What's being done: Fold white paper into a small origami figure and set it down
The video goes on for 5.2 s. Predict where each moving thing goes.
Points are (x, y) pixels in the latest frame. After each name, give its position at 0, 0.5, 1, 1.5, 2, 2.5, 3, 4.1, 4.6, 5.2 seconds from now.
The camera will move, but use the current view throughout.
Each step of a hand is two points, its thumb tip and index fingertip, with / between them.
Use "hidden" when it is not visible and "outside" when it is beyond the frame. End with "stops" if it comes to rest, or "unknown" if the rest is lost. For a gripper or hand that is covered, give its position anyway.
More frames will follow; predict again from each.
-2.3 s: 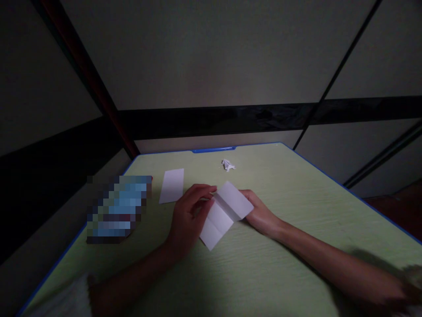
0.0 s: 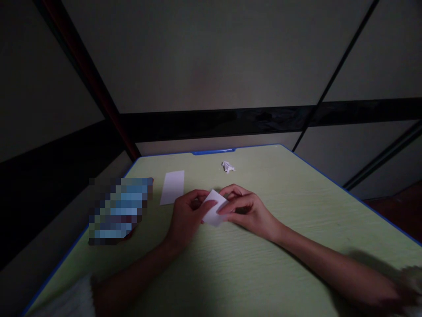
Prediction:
folded white paper: (215, 208) (222, 200) (223, 194) (222, 197) (222, 196) (219, 208) (218, 204) stops
left hand: (217, 200)/(213, 198) (218, 201)/(216, 198) (218, 201)/(219, 210) (218, 201)/(217, 208) (218, 201)/(216, 209) (221, 205)/(216, 202) (213, 199)/(217, 201) (218, 203)/(221, 201) (220, 202)/(221, 197) (218, 200)/(222, 196)
right hand: (221, 219)/(219, 216) (224, 202)/(230, 207) (225, 199)/(232, 204) (224, 202)/(235, 208) (223, 201)/(236, 207) (221, 210)/(235, 212) (225, 201)/(226, 195) (230, 195)/(231, 194) stops

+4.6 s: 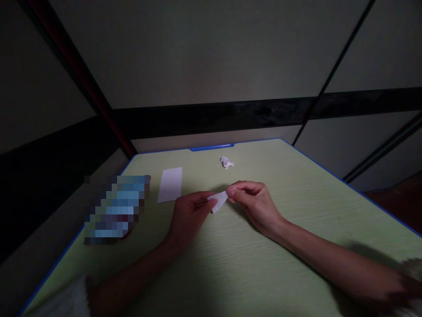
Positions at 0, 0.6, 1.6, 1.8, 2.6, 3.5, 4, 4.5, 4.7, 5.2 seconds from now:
folded white paper: (218, 201) (219, 201) (224, 206) (223, 204) (217, 196) (212, 189) stops
left hand: (218, 199)/(219, 194) (216, 197)/(220, 193) (217, 202)/(224, 206) (217, 200)/(223, 207) (218, 198)/(219, 209) (211, 191)/(212, 198) (213, 192)/(214, 196) (214, 192)/(214, 198) (214, 192)/(214, 198) (216, 196)/(216, 203)
right hand: (228, 191)/(230, 191) (227, 194)/(228, 193) (232, 187)/(231, 195) (229, 190)/(230, 196) (218, 200)/(225, 206) (220, 200)/(220, 198) (224, 198)/(220, 191) (225, 195)/(219, 191) (225, 194)/(221, 195) (227, 194)/(229, 201)

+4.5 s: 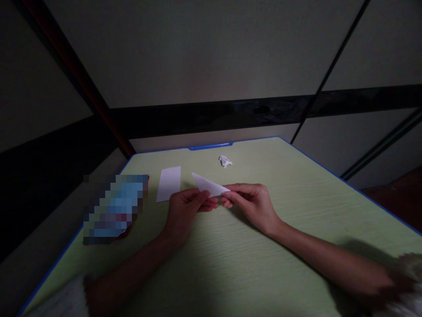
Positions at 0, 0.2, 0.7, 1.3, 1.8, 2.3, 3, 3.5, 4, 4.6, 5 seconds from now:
folded white paper: (209, 187) (209, 186) (210, 188) (214, 193) (215, 196) (212, 203) (211, 204) (226, 210) (225, 211) (213, 207) (207, 206)
left hand: (212, 191)/(212, 197) (212, 191)/(212, 197) (214, 194)/(214, 201) (220, 199)/(218, 207) (218, 198)/(218, 204) (208, 187)/(212, 190) (207, 188)/(209, 194) (224, 206)/(223, 221) (221, 201)/(207, 220) (210, 193)/(206, 202) (201, 187)/(197, 203)
right hand: (223, 193)/(217, 190) (223, 193)/(218, 193) (225, 193)/(227, 200) (220, 193)/(226, 209) (219, 195)/(226, 208) (217, 198)/(226, 212) (218, 202)/(226, 214) (221, 196)/(230, 203) (224, 193)/(234, 202) (218, 203)/(227, 210) (218, 204)/(224, 213)

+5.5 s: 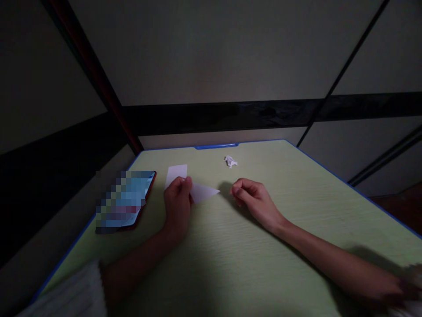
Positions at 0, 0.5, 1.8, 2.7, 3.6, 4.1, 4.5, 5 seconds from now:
folded white paper: (201, 192) (213, 200) (246, 190) (216, 209) (222, 201) (226, 205) (229, 210) (228, 210)
left hand: (190, 178)/(188, 191) (208, 184)/(203, 196) (226, 206)/(228, 216) (216, 191)/(213, 197) (226, 200)/(222, 200) (229, 206)/(230, 202) (228, 204)/(230, 207) (230, 205)/(228, 209)
right hand: (233, 190)/(233, 198) (224, 199)/(231, 207) (251, 171)/(254, 186) (223, 212)/(214, 208) (226, 206)/(230, 209) (228, 203)/(236, 207) (230, 204)/(237, 210) (229, 203)/(235, 212)

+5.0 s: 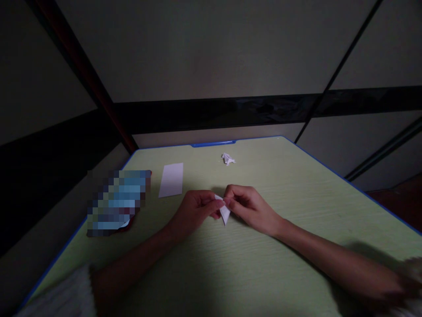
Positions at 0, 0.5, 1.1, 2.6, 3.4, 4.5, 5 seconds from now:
folded white paper: (224, 210) (225, 211) (225, 213) (221, 205) (220, 199) (219, 216) (210, 197)
left hand: (226, 203)/(224, 209) (226, 204)/(225, 212) (226, 204)/(226, 213) (216, 196)/(222, 206) (216, 199)/(215, 216) (222, 203)/(215, 218) (209, 186)/(209, 204)
right hand: (225, 202)/(231, 211) (226, 203)/(233, 210) (225, 205)/(232, 212) (218, 201)/(226, 209) (222, 195)/(230, 205) (224, 210)/(237, 218) (220, 199)/(231, 213)

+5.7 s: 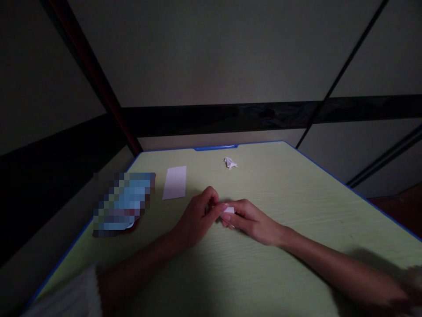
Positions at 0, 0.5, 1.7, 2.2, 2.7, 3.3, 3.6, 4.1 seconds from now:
folded white paper: (229, 212) (233, 226) (252, 196) (234, 218) (238, 208) (228, 203) (226, 206) (231, 205)
left hand: (225, 205)/(219, 213) (229, 218)/(221, 234) (227, 202)/(213, 224) (229, 204)/(220, 221) (225, 198)/(213, 218) (222, 196)/(214, 215) (223, 196)/(211, 213) (223, 197)/(219, 222)
right hand: (222, 214)/(227, 229) (223, 225)/(227, 240) (241, 187)/(260, 212) (228, 200)/(231, 229) (234, 193)/(241, 220) (231, 196)/(231, 209) (229, 203)/(227, 201) (227, 199)/(227, 214)

